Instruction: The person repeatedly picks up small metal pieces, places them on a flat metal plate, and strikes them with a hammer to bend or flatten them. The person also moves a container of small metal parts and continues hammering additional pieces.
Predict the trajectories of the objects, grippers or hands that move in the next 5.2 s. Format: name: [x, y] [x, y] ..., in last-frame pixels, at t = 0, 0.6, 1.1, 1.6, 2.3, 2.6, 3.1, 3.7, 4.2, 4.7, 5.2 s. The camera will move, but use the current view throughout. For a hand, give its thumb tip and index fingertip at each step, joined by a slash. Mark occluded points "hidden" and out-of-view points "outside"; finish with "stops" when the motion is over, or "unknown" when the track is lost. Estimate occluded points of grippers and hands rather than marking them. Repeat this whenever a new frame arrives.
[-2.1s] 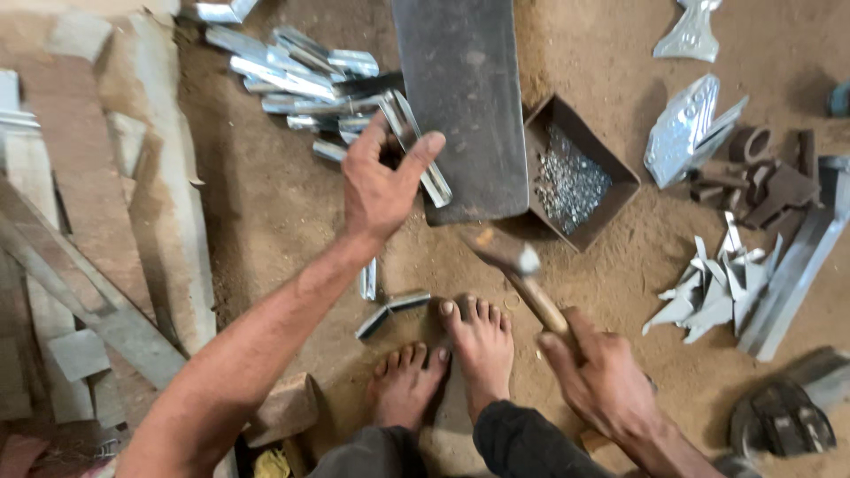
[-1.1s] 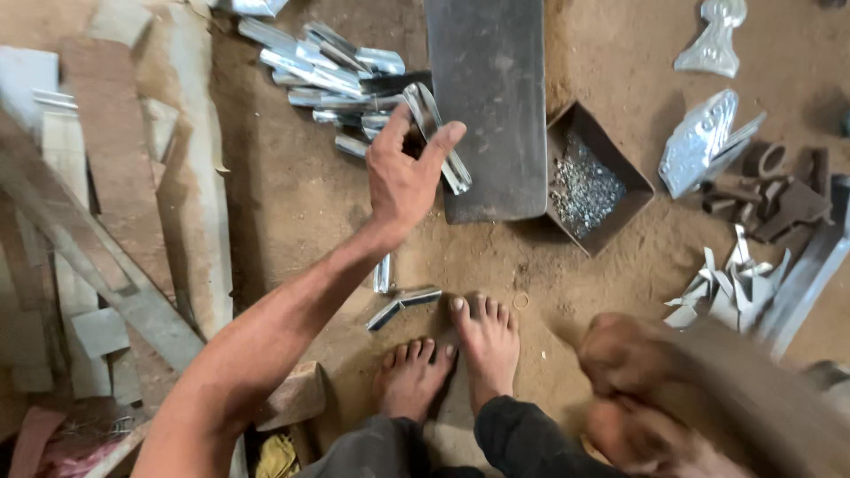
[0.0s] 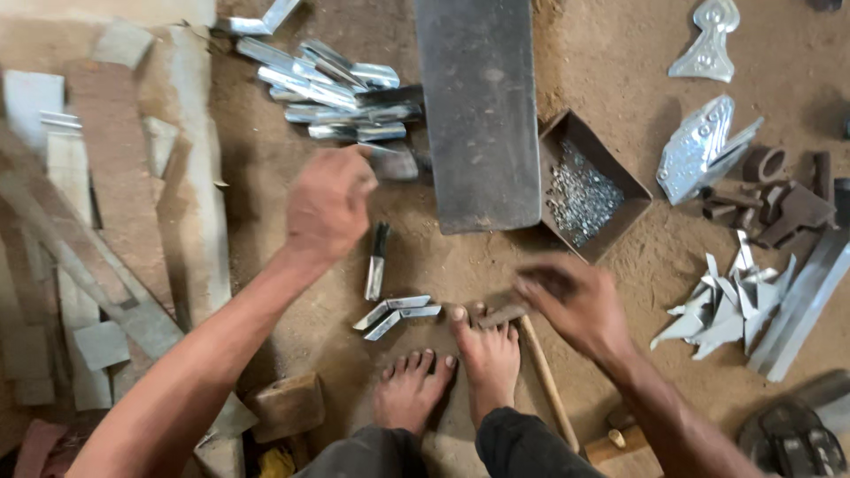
wooden-handled hammer: [542, 364] [534, 347] [542, 284] [523, 262] [520, 264] [541, 365] [541, 365] [542, 355] [550, 293] [524, 263] [507, 231]
bent shiny metal channel piece: [382, 162] [415, 151] [418, 151] [415, 152] [418, 145] [464, 177] [410, 156] [421, 146] [425, 146] [423, 148] [423, 137]
left hand: [368, 178]/[364, 174] [442, 140]/[433, 133] [448, 144]/[430, 144] [450, 144]/[432, 140] [456, 139]/[425, 123] [453, 166]/[415, 105] [440, 148]/[424, 149] [448, 134]/[431, 131] [453, 139]/[432, 134] [453, 140]/[431, 133] [451, 129]/[430, 112]
right hand: [522, 287]/[518, 272] [528, 340]/[550, 319] [560, 350]/[566, 345] [547, 312]/[559, 305] [530, 308]/[547, 306] [575, 329]/[563, 324] [499, 252]/[498, 237] [536, 374]/[542, 366] [563, 330]/[575, 322] [544, 307]/[560, 298] [515, 294]/[535, 292]

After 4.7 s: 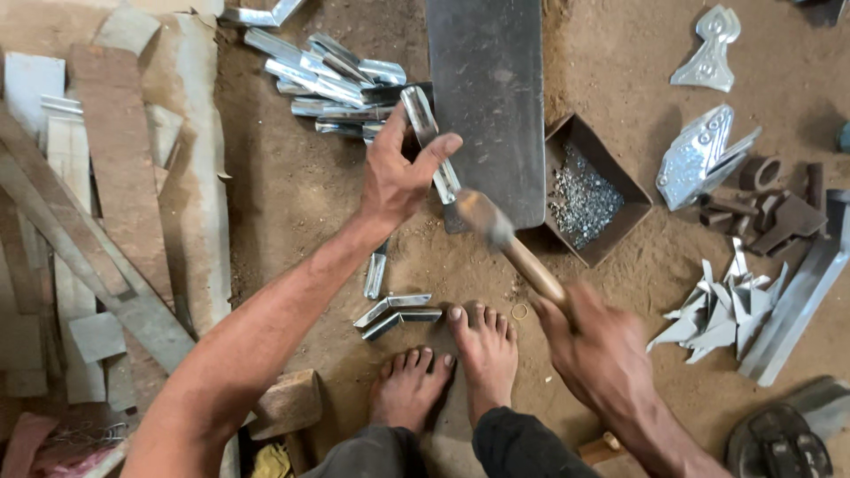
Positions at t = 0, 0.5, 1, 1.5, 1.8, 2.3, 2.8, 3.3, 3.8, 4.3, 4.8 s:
wooden-handled hammer: [526, 263] [511, 231] [514, 382] [523, 342] [523, 342] [523, 342] [523, 342] [541, 338] [556, 288] [577, 308] [546, 333]
bent shiny metal channel piece: [430, 145] [431, 134] [390, 264] [405, 277] stops
bent shiny metal channel piece: hidden hidden [397, 151] [397, 151] [399, 143] [363, 135] [425, 131] [428, 147] [431, 147] [430, 135] [459, 156]
left hand: [458, 139]/[436, 131] [456, 128]/[435, 110] [407, 256]/[387, 243] [374, 204]/[362, 198] [393, 168]/[407, 147] [367, 130]/[375, 126] [445, 125]/[430, 129] [456, 146]/[438, 150] [458, 145]/[433, 155] [457, 134]/[432, 140] [475, 164]/[428, 100]
right hand: [543, 308]/[558, 299] [514, 294]/[533, 293] [532, 353]/[533, 344] [568, 333]/[581, 318] [659, 343]/[652, 330] [528, 290]/[521, 281] [506, 249]/[506, 236] [556, 369]/[567, 357] [567, 326]/[577, 321] [552, 332]/[564, 322] [549, 347]/[562, 347]

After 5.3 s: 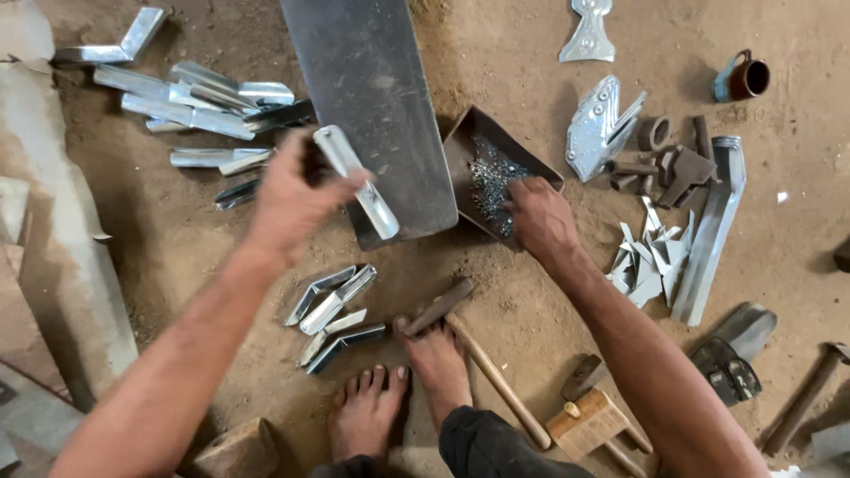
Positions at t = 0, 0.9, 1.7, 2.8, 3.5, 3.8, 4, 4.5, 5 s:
wooden-handled hammer: [486, 364] [486, 364] [484, 287] [446, 230] [485, 355] stops
bent shiny metal channel piece: [356, 182] [316, 152] [328, 165] [327, 150] [352, 296] stops
bent shiny metal channel piece: [239, 194] [239, 194] [239, 194] [239, 194] [267, 159] [258, 199] [297, 168] [327, 140] [315, 140]
left hand: [366, 178]/[341, 134] [338, 138]/[326, 130] [354, 154]/[336, 152] [356, 139]/[334, 137] [261, 184]/[258, 176] [297, 218]/[251, 188] [329, 169]/[304, 154] [333, 114]/[325, 128] [334, 118]/[309, 107]
right hand: [517, 208]/[521, 202] [405, 238]/[393, 224] [500, 331]/[510, 326] [453, 282]/[473, 282] [496, 311]/[493, 304] [450, 273]/[446, 263] [395, 234]/[392, 218] [387, 215]/[376, 184] [428, 254]/[423, 233]

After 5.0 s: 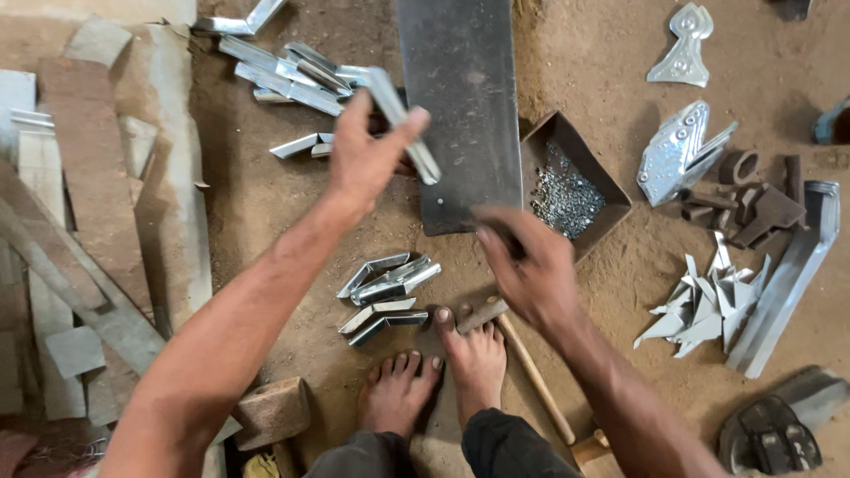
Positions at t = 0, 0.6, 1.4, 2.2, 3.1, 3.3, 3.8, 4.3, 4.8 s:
wooden-handled hammer: [529, 362] [549, 341] [515, 255] [566, 286] [534, 365] [534, 365] [534, 365] [534, 365] [525, 353]
bent shiny metal channel piece: [402, 126] [405, 150] [407, 150] [402, 140] [432, 163] [447, 154] [395, 139] [387, 136] [404, 150]
left hand: [420, 109]/[397, 96] [426, 138]/[410, 141] [435, 145]/[409, 148] [435, 134]/[409, 125] [425, 148]/[413, 124] [464, 168]/[416, 116] [422, 128]/[410, 136] [405, 118]/[398, 128] [432, 141]/[416, 130]
right hand: [487, 253]/[484, 232] [547, 371]/[559, 365] [536, 307]/[545, 307] [538, 325]/[546, 308] [554, 337]/[550, 337] [546, 315]/[542, 310] [500, 246]/[492, 233] [451, 218]/[439, 209] [522, 352]/[538, 331]

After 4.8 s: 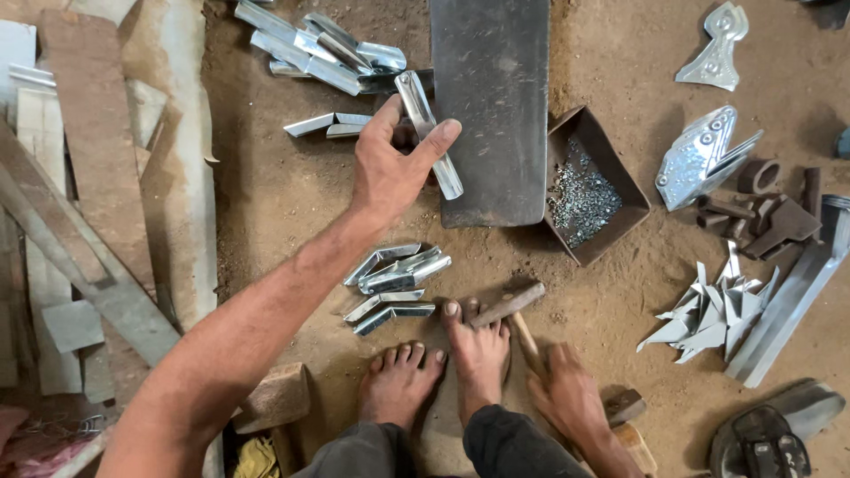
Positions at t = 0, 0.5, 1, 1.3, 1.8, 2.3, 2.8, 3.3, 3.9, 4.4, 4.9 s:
wooden-handled hammer: [530, 351] [546, 281] [529, 269] [525, 254] [558, 283] [525, 361] [526, 365] [526, 365] [565, 334] [563, 303] [520, 262]
bent shiny metal channel piece: [429, 135] [432, 136] [432, 134] [430, 136] [427, 130] [399, 247] [407, 272] stops
bent shiny metal channel piece: hidden hidden hidden hidden hidden [375, 126] [296, 92] [415, 116] [426, 144] stops
left hand: [454, 128]/[437, 116] [461, 129]/[438, 126] [460, 131]/[440, 121] [459, 130]/[439, 124] [456, 121]/[436, 110] [412, 222]/[407, 222] [290, 124]/[290, 94] [447, 120]/[429, 120] [455, 144]/[435, 150] [460, 144]/[433, 152] [458, 141]/[438, 138]
right hand: [526, 349]/[543, 329] [555, 327]/[566, 326] [543, 307]/[562, 307] [541, 297]/[562, 297] [526, 297]/[544, 298] [562, 345]/[553, 338] [535, 317]/[534, 307] [503, 268]/[516, 248] [558, 370]/[561, 363] [555, 320]/[564, 301] [543, 311]/[554, 312]

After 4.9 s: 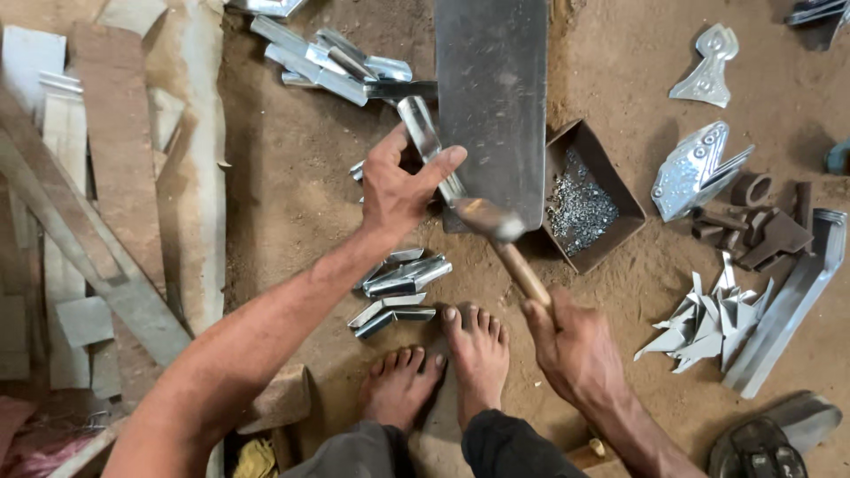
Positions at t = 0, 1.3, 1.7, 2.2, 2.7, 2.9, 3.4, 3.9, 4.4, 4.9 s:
wooden-handled hammer: [518, 268] [536, 360] [522, 373] [522, 373] [522, 373] [522, 373] [522, 373] [521, 368] [547, 294] [541, 280]
bent shiny metal channel piece: [432, 150] [473, 154] [466, 175] [419, 132] [421, 136] [424, 135] [429, 126] [435, 149] stops
left hand: [460, 152]/[440, 148] [465, 171]/[423, 101] [482, 183]/[450, 122] [438, 119]/[429, 123] [436, 123]/[431, 130] [443, 118]/[435, 121] [447, 119]/[438, 123] [454, 141]/[439, 149] stops
right hand: [540, 317]/[552, 319] [560, 354]/[557, 354] [553, 316]/[550, 307] [469, 216]/[469, 204] [456, 209]/[459, 193] [459, 215]/[464, 200] [462, 224]/[470, 204] [519, 380]/[534, 384] [556, 337]/[565, 334] [544, 314]/[552, 302]

